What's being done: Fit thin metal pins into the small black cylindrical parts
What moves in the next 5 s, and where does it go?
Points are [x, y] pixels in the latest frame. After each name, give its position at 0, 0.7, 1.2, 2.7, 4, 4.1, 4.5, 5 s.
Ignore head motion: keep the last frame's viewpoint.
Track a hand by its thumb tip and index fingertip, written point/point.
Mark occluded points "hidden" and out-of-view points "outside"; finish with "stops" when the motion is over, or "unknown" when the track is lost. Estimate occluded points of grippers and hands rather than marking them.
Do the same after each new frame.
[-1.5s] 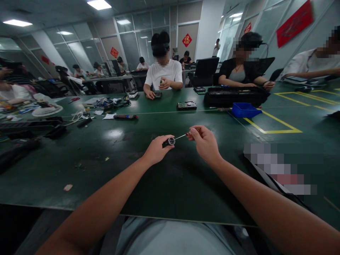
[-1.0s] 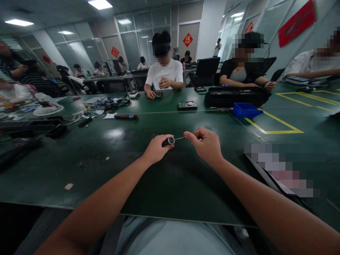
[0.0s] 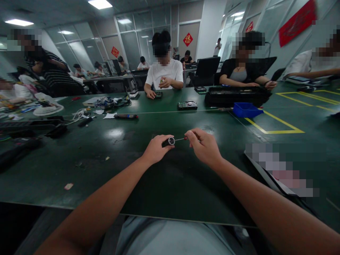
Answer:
right hand: [188, 133]/[185, 137] [188, 133]/[185, 131] [194, 126]/[191, 132] [186, 137]/[184, 135] [189, 130]/[186, 133] [190, 129]/[186, 133] [195, 125]/[192, 132] [192, 128]/[189, 131]

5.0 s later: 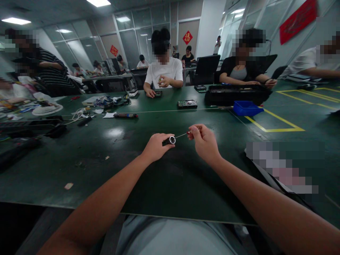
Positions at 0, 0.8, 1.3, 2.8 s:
black cylindrical part with silver rim: [169, 141] [168, 141] [169, 142] [170, 149]
left hand: [174, 146]/[175, 136] [173, 145]/[175, 136] [173, 146]/[175, 137] [175, 153]/[173, 148]

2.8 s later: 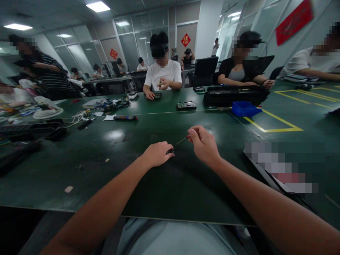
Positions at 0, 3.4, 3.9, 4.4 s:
black cylindrical part with silver rim: [169, 151] hidden [32, 154] [63, 138]

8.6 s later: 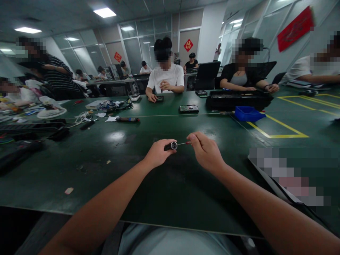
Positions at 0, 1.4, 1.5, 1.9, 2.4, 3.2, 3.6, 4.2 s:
black cylindrical part with silver rim: [171, 146] [172, 147] [172, 147] [172, 148] [172, 149] [174, 150] [179, 159] [149, 138]
left hand: [175, 151]/[177, 142] [175, 152]/[178, 142] [175, 152]/[178, 143] [175, 152]/[178, 144] [175, 153]/[177, 144] [180, 152]/[180, 149] [183, 162]/[183, 156] [153, 132]/[154, 134]

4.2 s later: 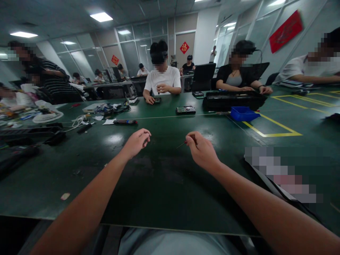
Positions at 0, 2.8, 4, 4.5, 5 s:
black cylindrical part with silver rim: [146, 140] [67, 149] [168, 152] [166, 148] [166, 147]
left hand: [149, 135]/[151, 137] [70, 144]/[72, 141] [169, 155]/[175, 148] [170, 152]/[172, 143] [169, 151]/[171, 142]
right hand: [188, 138]/[186, 139] [186, 139]/[185, 141] [182, 140]/[185, 146] [187, 136]/[184, 137] [183, 139]/[190, 148]

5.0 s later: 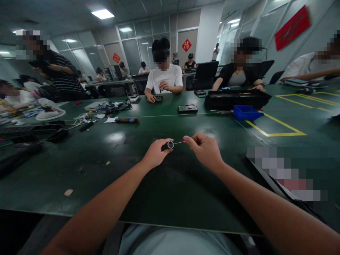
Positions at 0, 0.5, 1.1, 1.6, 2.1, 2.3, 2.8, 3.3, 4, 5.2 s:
right hand: [185, 137]/[192, 146] [184, 142]/[184, 141] [187, 139]/[183, 134] [188, 136]/[187, 137] [194, 129]/[193, 135] [194, 130]/[191, 134] [186, 136]/[191, 144] [186, 141]/[184, 141] [189, 137]/[183, 138] [192, 132]/[189, 135]

